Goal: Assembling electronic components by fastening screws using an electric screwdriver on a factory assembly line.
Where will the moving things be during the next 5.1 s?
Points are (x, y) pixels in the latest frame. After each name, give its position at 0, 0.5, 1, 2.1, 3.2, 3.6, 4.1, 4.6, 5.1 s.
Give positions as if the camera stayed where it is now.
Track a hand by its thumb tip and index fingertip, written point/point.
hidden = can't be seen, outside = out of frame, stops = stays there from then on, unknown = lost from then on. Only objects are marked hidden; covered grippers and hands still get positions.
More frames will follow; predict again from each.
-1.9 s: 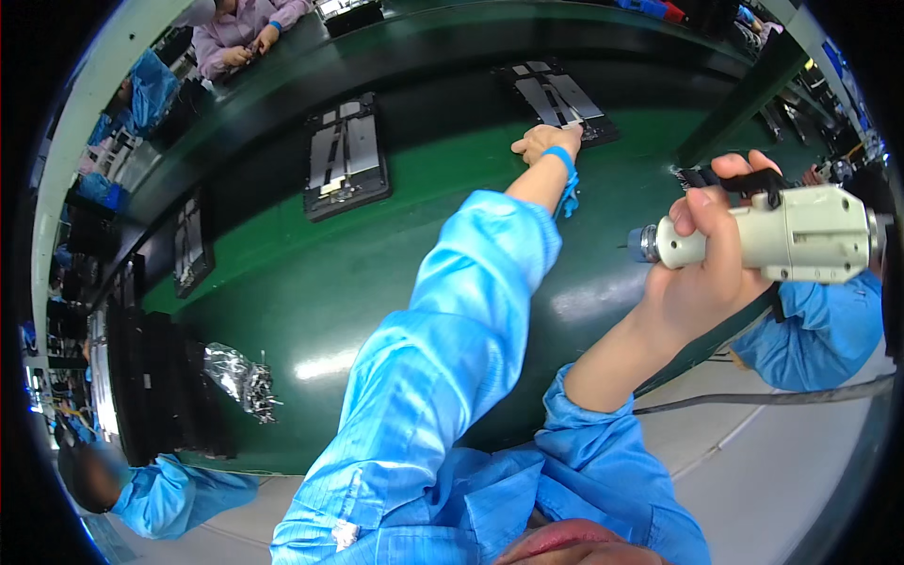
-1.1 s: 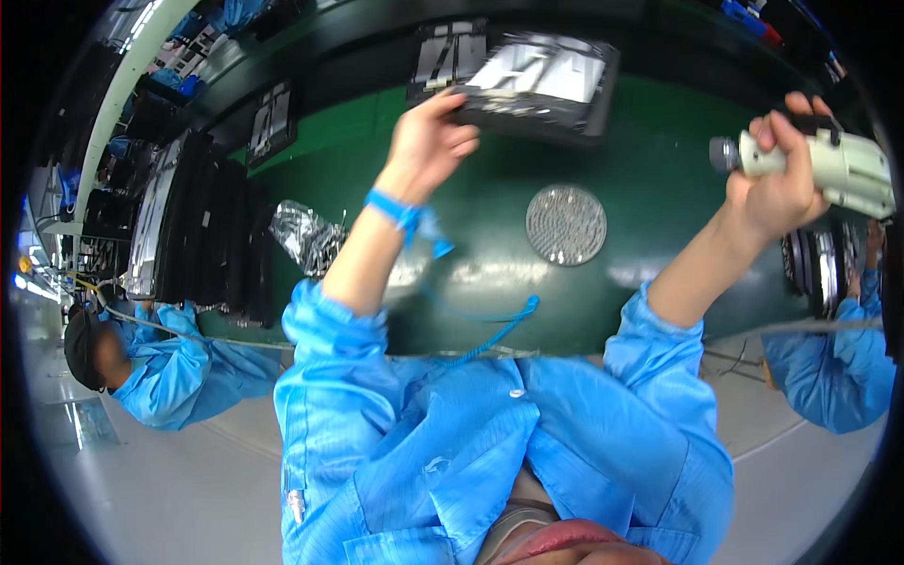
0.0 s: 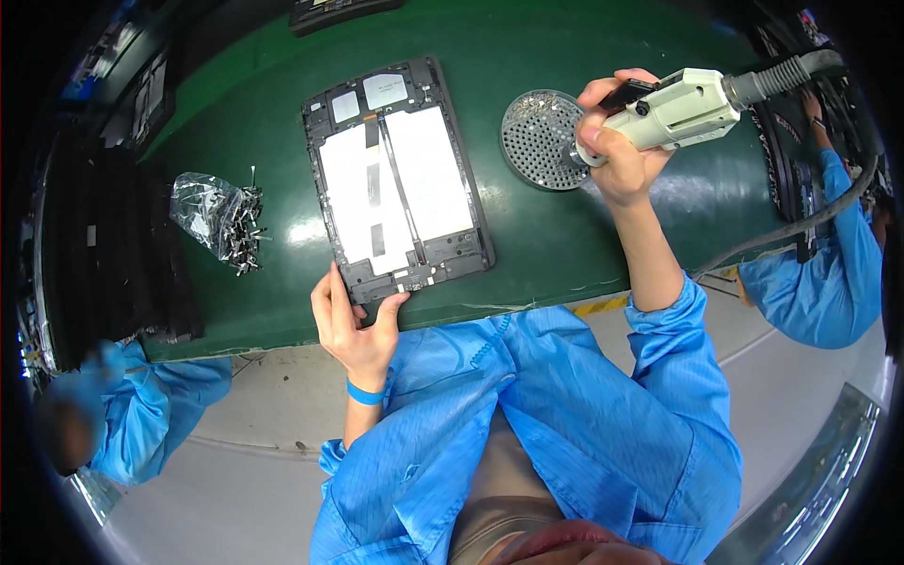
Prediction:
white electric screwdriver: (667, 116) (655, 116) (649, 127) (660, 111) outside outside outside outside outside
open black tablet with silver battery: (395, 184) (398, 181) (396, 181) (392, 183) (400, 235) stops
small flex connector part: hidden hidden hidden hidden (292, 183) (327, 143) (333, 138) (337, 129) (346, 128)
left hand: (403, 289)/(336, 262) (404, 289)/(337, 262) (403, 288)/(336, 261) (361, 157)/(303, 125) (286, 185)/(286, 186) (315, 140)/(319, 139) (326, 146)/(328, 136) (324, 136)/(325, 129) (332, 135)/(333, 131)
right hand: (596, 125)/(620, 70) (587, 124)/(609, 73) (568, 162)/(567, 99) (585, 115)/(621, 59) outside outside outside outside outside

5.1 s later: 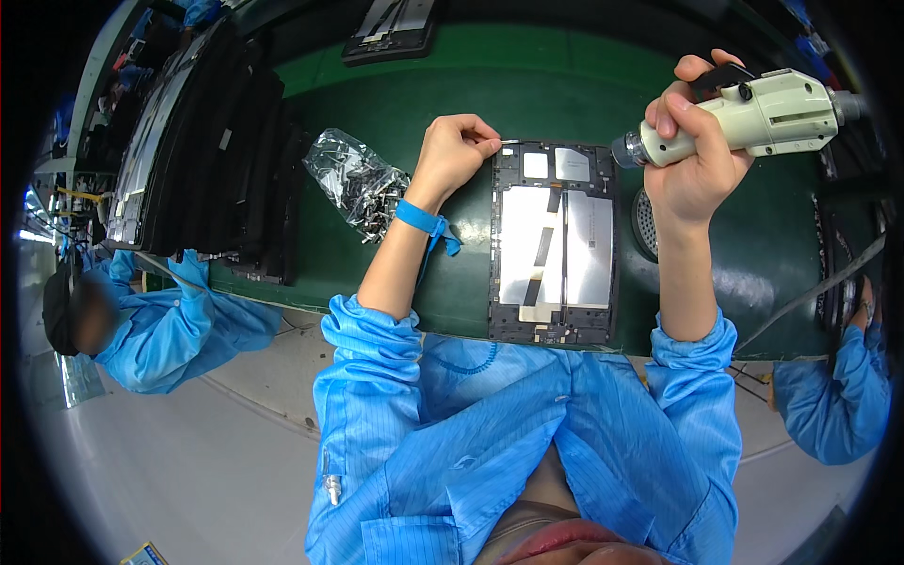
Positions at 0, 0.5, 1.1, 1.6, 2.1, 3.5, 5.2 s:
white electric screwdriver: (746, 120) (629, 110) (573, 115) (564, 119) (559, 123) (770, 80) (816, 162)
open black tablet with silver battery: (555, 243) (555, 243) (555, 243) (555, 243) (555, 243) (543, 264) hidden
small flex connector part: (506, 143) (511, 171) (516, 174) (516, 177) (517, 178) (497, 175) hidden
left hand: (492, 144)/(493, 140) (503, 172)/(505, 170) (504, 177)/(509, 171) (506, 176)/(508, 174) (500, 180)/(508, 174) (535, 370)/(500, 318) unknown
right hand: (683, 103)/(714, 56) (558, 123)/(575, 64) (514, 131)/(532, 76) (504, 136)/(522, 82) (503, 140)/(518, 82) (745, 75)/(771, 17) (861, 165)/(860, 148)

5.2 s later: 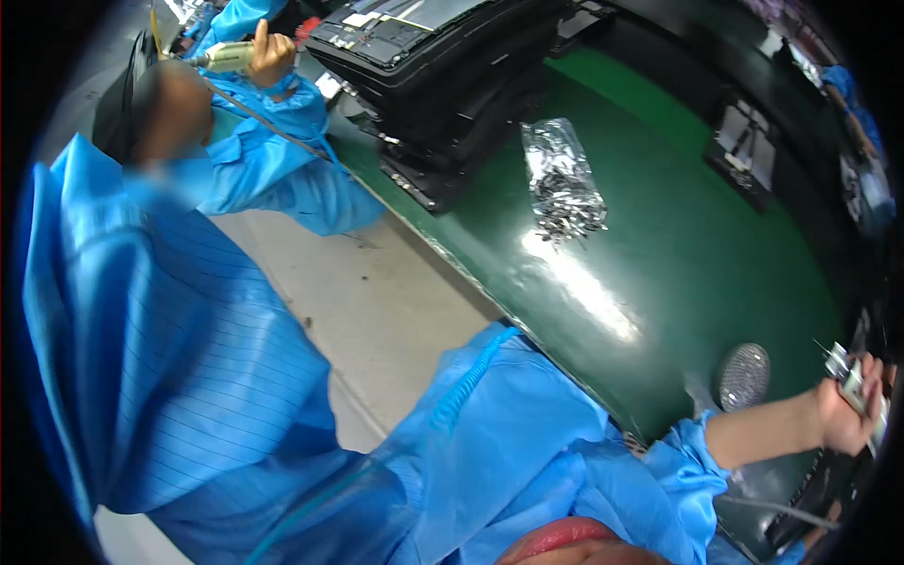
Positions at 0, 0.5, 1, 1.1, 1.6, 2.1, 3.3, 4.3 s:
white electric screwdriver: (856, 387) (847, 421) (821, 377) (821, 380) stops
clear plastic parts bag: (558, 169) (558, 169) (577, 165) (581, 174) (580, 182) (580, 161) (582, 187) (582, 200)

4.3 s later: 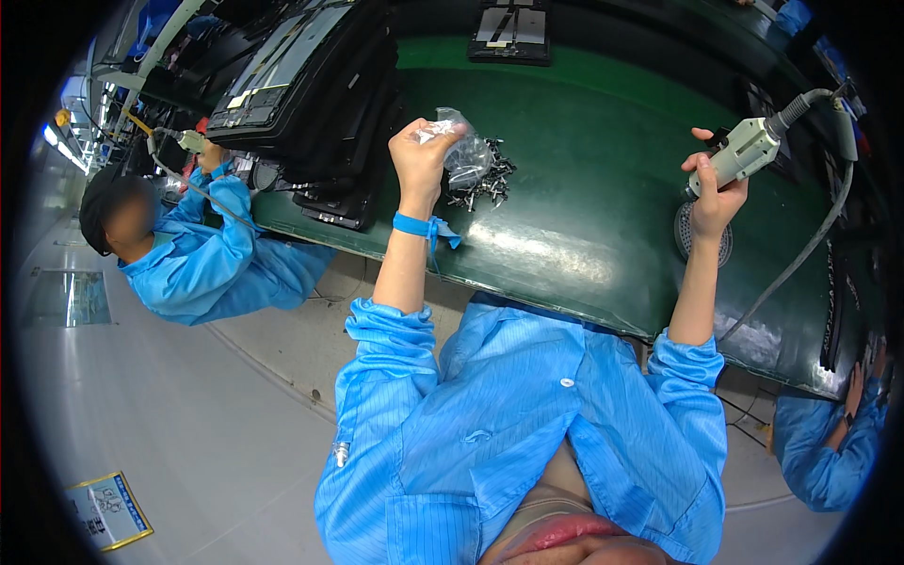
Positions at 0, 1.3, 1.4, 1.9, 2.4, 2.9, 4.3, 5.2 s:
white electric screwdriver: (734, 157) (740, 149) (740, 149) (740, 149) (740, 149) (740, 149) (740, 149) (780, 250)
open black tablet with silver battery: hidden (739, 95) (739, 95) (739, 95) (739, 95) (739, 95) (685, 95) (640, 234)
clear plastic parts bag: (459, 148) (514, 225) (536, 245) hidden hidden hidden hidden hidden
left hand: (457, 126)/(458, 125) (466, 206)/(498, 198) (499, 220)/(531, 217) (483, 181)/(463, 148) (505, 182)/(491, 146) (486, 162)/(475, 139) (642, 92)/(627, 82) (567, 275)/(560, 237)
right hand: (703, 154)/(721, 130) (667, 226)/(712, 200) (593, 248)/(599, 191) unknown

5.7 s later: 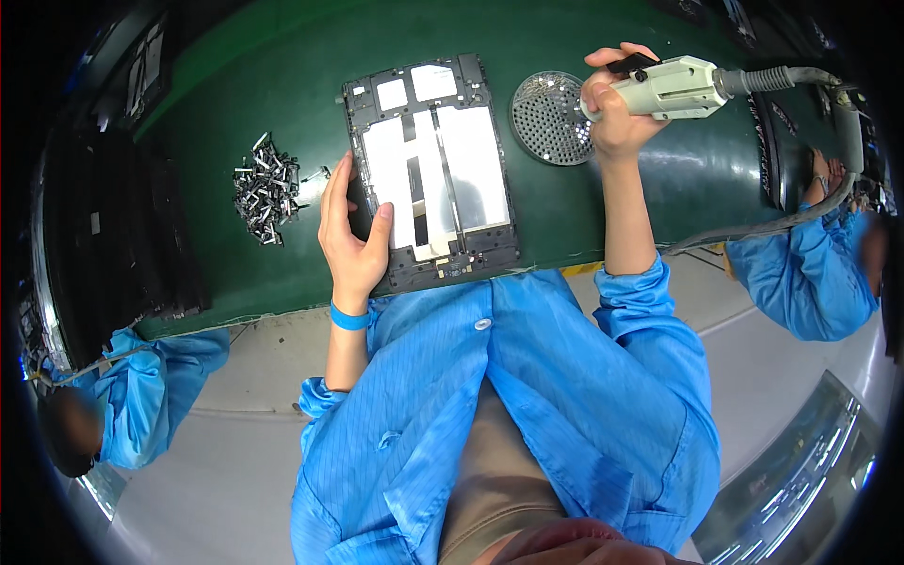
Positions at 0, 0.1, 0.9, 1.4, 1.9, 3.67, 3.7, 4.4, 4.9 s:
white electric screwdriver: (661, 90) (656, 87) (638, 77) (621, 74) (570, 73) outside (263, 1) hidden (86, 107)
left hand: (386, 202)/(348, 159) (384, 203)/(350, 159) (382, 201)/(350, 161) (382, 203)/(352, 161) (386, 202)/(362, 166) (348, 88)/(353, 80) (349, 90)/(354, 82) (354, 94)/(354, 90) (359, 94)/(356, 94)
right hand: (604, 84)/(623, 45) (602, 83)/(619, 45) (591, 91)/(604, 46) (585, 84)/(603, 39) (590, 76)/(619, 29) (527, 54)/outside (525, 53)/outside (338, 41)/outside (331, 49)/outside

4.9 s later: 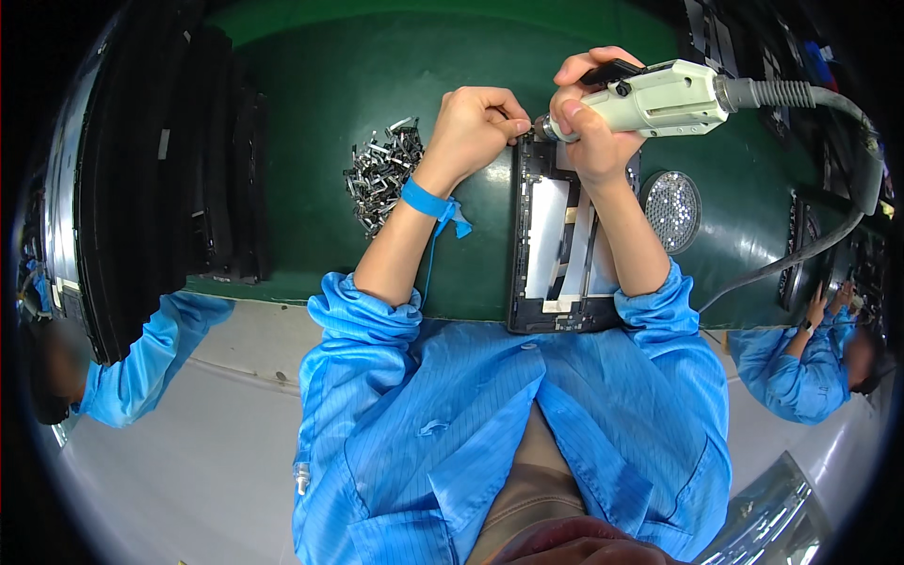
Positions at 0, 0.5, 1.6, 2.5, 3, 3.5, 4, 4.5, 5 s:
white electric screwdriver: (643, 105) (636, 103) (620, 107) (696, 102) (794, 148) (851, 264) (855, 269) (769, 235) (743, 212)
open black tablet with silver battery: (565, 233) (565, 233) (565, 233) (565, 233) (587, 218) outside outside stops
open black tablet with silver battery: (709, 37) (709, 37) (709, 37) (709, 37) (709, 37) (709, 37) outside (520, 147) (516, 172)
left hand: (524, 125)/(522, 124) (523, 124)/(524, 124) (523, 124)/(522, 121) (496, 114)/(497, 114) (543, 273)/(510, 212) outside (632, 4)/outside (539, 235)/(513, 184) (519, 247)/(499, 193)
right hand: (571, 101)/(590, 49) (561, 102)/(581, 51) (535, 109)/(553, 55) (626, 95)/(648, 36) (748, 107)/(783, 73) (837, 221)/(868, 217) (844, 226)/(874, 222) (732, 216)/(762, 188) (707, 197)/(735, 169)

